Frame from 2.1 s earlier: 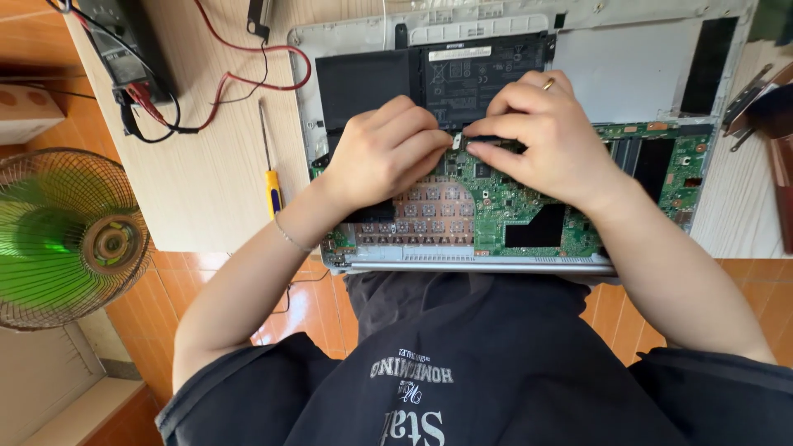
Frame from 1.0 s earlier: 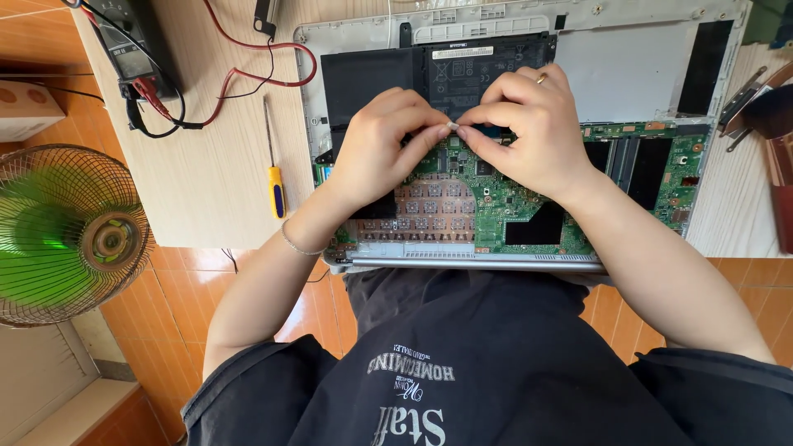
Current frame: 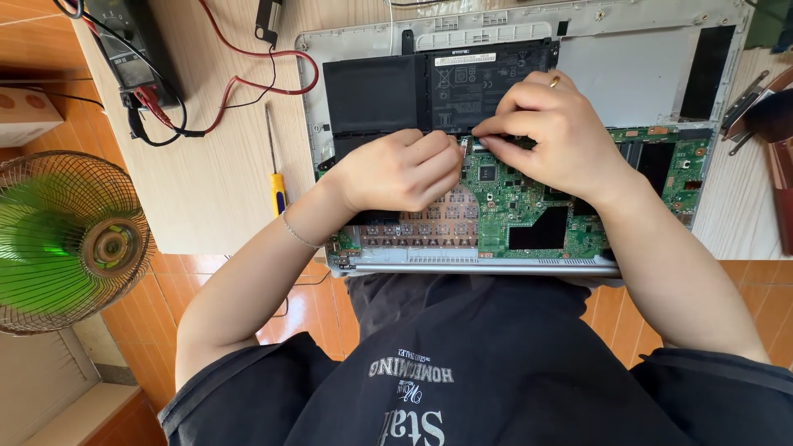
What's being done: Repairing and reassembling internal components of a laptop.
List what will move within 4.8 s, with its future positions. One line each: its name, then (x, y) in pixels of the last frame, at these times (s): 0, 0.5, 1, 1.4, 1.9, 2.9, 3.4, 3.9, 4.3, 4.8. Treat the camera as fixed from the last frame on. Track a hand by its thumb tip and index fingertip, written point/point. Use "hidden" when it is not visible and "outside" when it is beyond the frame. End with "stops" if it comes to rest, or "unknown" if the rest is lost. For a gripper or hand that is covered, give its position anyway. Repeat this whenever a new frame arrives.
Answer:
left hand: (440, 164)/(440, 161) (437, 164)/(446, 154) (445, 149)/(446, 151) (457, 139)/(451, 147) (452, 134)/(448, 152) (460, 139)/(450, 153) (460, 137)/(447, 149) (460, 136)/(440, 142) (425, 165)/(447, 143) (406, 187)/(423, 161)
right hand: (487, 149)/(483, 134) (479, 158)/(480, 137) (471, 157)/(474, 138) (471, 158)/(470, 137) (481, 153)/(474, 133) (482, 149)/(475, 135) (483, 149)/(476, 134) (483, 144)/(480, 130) (489, 147)/(476, 136) (469, 165)/(469, 156)

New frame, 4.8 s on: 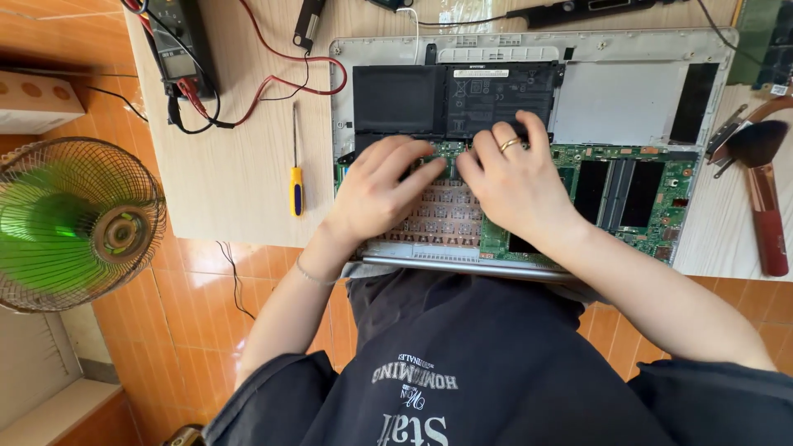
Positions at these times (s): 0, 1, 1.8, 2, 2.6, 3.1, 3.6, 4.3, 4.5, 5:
black laptop battery: (451, 103) (451, 103) (451, 103) (451, 103) (451, 103) (451, 103) (451, 103) (466, 80) (474, 93) (467, 90)
left hand: (419, 186)/(437, 162) outside (466, 180)/(441, 114) (462, 181)/(442, 117) (465, 198)/(440, 130) (465, 195)/(443, 134) (468, 188)/(463, 136) (439, 135)/(452, 90) (448, 125)/(463, 81) (441, 116)/(458, 76)
right hand: (477, 171)/(477, 162) (509, 187)/(490, 163) (501, 175)/(513, 120) (637, 186)/(674, 146) (656, 203)/(692, 169) (664, 204)/(672, 176) (625, 202)/(625, 174) (535, 128)/(520, 102) (527, 118)/(516, 82) (511, 107)/(493, 74)

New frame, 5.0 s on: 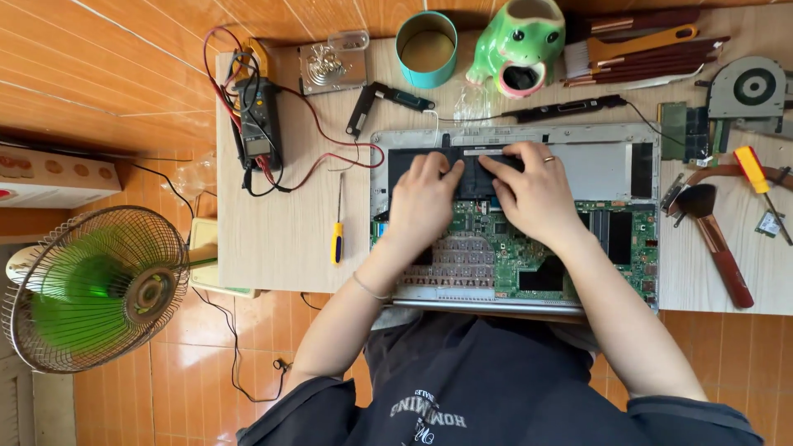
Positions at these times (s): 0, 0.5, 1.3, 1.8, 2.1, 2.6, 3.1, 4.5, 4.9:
black laptop battery: (465, 173) (459, 172) (454, 170) (453, 168) (455, 167) (456, 166) (456, 168) (452, 184) (456, 180)
left hand: (445, 192)/(457, 164) (458, 241)/(470, 210) (469, 207)/(464, 207) (472, 206)/(468, 208) (475, 204)/(470, 206) (477, 203)/(472, 206) (478, 205)/(467, 208) (426, 271)/(394, 228) (424, 267)/(388, 220)
right hand: (498, 187)/(483, 163) (487, 210)/(489, 170) (493, 196)/(488, 175) (491, 205)/(487, 178) (489, 204)/(488, 177) (489, 204)/(490, 177) (488, 204)/(489, 180) (546, 161)/(545, 152) (547, 162)/(545, 150)

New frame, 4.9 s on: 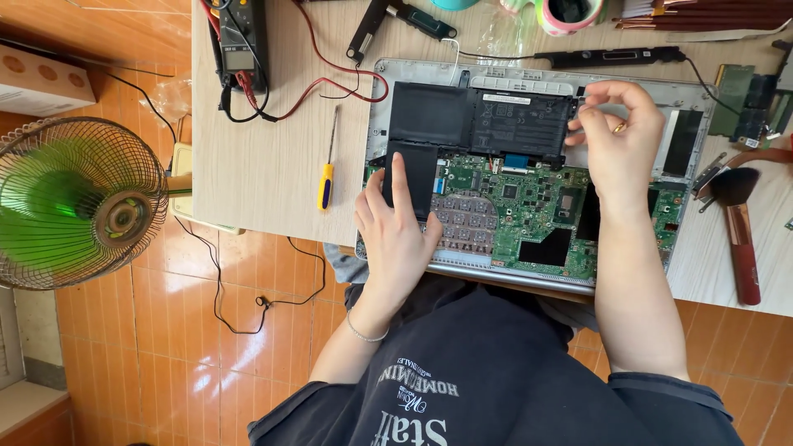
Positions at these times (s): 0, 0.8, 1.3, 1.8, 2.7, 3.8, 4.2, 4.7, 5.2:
red multimeter lead: (362, 97) (362, 97) (362, 97) (362, 97) (362, 97) (362, 97) (362, 97) (362, 97) (310, 33)
left hand: (428, 216)/(394, 157) (430, 214)/(414, 179) (433, 241)/(439, 210) (471, 274)/(484, 226) (485, 269)/(490, 238) (386, 219)/(356, 175) (371, 210)/(349, 165) (389, 221)/(365, 175) (375, 73)/(374, 54)
right hand: (585, 108)/(586, 93) (553, 119)/(564, 101) (554, 149)/(567, 132) (684, 262)/(693, 250) (697, 279)/(691, 257) (664, 246)/(686, 224) (653, 244)/(668, 224) (655, 242)/(667, 223) (637, 237)/(652, 221)

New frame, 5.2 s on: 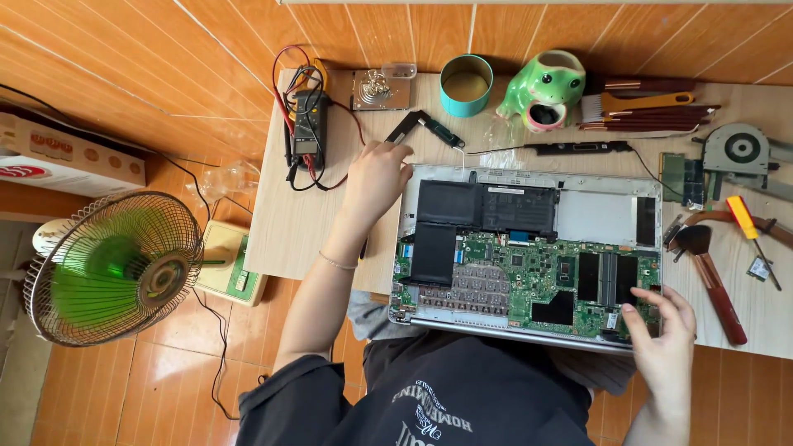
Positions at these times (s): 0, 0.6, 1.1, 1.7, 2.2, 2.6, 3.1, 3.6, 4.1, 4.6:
black L-shaped speaker: (423, 119) (423, 119) (415, 132) (432, 110) (448, 137) (420, 138) (424, 133) (429, 133) (426, 135) (415, 128)
long black speaker bar: (579, 147) (579, 147) (579, 147) (579, 147) (565, 163) (560, 153) (551, 128) stops
thin white cable: (463, 157) (463, 157) (463, 157) (463, 157) (478, 168) (478, 164) (477, 174) (479, 170) (488, 160) (482, 158)
red multimeter lead: (361, 139) (381, 200) (361, 158) stops
left hand: (409, 167)/(409, 154) (373, 175)/(376, 171) (396, 140)/(394, 135) (427, 135)/(410, 139) (438, 162)/(425, 168) (411, 158)/(409, 169) (411, 158)/(409, 169) (415, 162)/(412, 170) (414, 164)/(410, 172) (400, 159)/(402, 165)
right hand: (626, 309)/(636, 295) (617, 306)/(630, 296) (617, 308)/(631, 297) (621, 307)/(636, 297) (481, 199)/(483, 189) (463, 181)/(472, 176) (481, 161)/(482, 168) (492, 151)/(489, 156) (502, 146)/(499, 149) (462, 183)/(470, 177)

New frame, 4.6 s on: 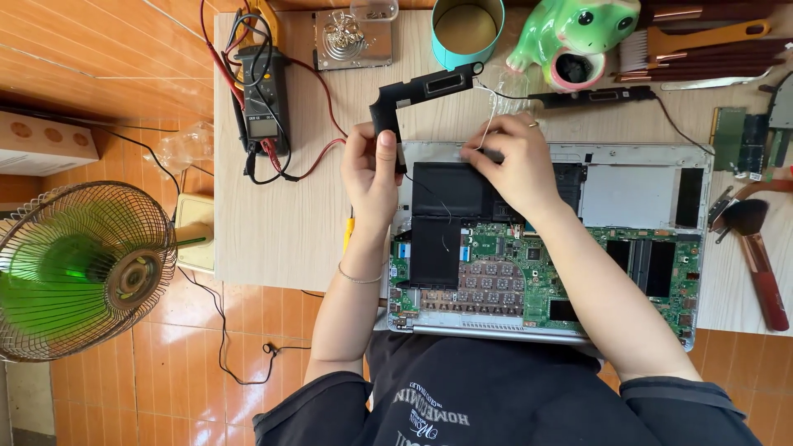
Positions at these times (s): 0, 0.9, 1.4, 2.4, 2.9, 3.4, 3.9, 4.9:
black L-shaped speaker: (404, 93) (401, 94) (407, 93) (419, 98) (424, 83) (412, 75) (413, 75) (462, 130)
long black speaker bar: (593, 97) (593, 97) (593, 97) (603, 114) (608, 104) (608, 104) (608, 104) (622, 119)
thin white cable: (492, 116) (522, 89) (517, 136) (535, 176) stops
left hand: (388, 135)/(391, 139) (385, 135)/(388, 142) (382, 132)/(387, 144) (388, 129)/(395, 143) (392, 115)/(399, 129) (386, 107)/(395, 118) (386, 105)/(394, 117) (421, 167)/(426, 162)
right hand: (468, 152)/(477, 143) (488, 125)/(489, 132) (519, 186)/(517, 201) (572, 326)/(579, 333) outside (546, 262)/(542, 248) unknown

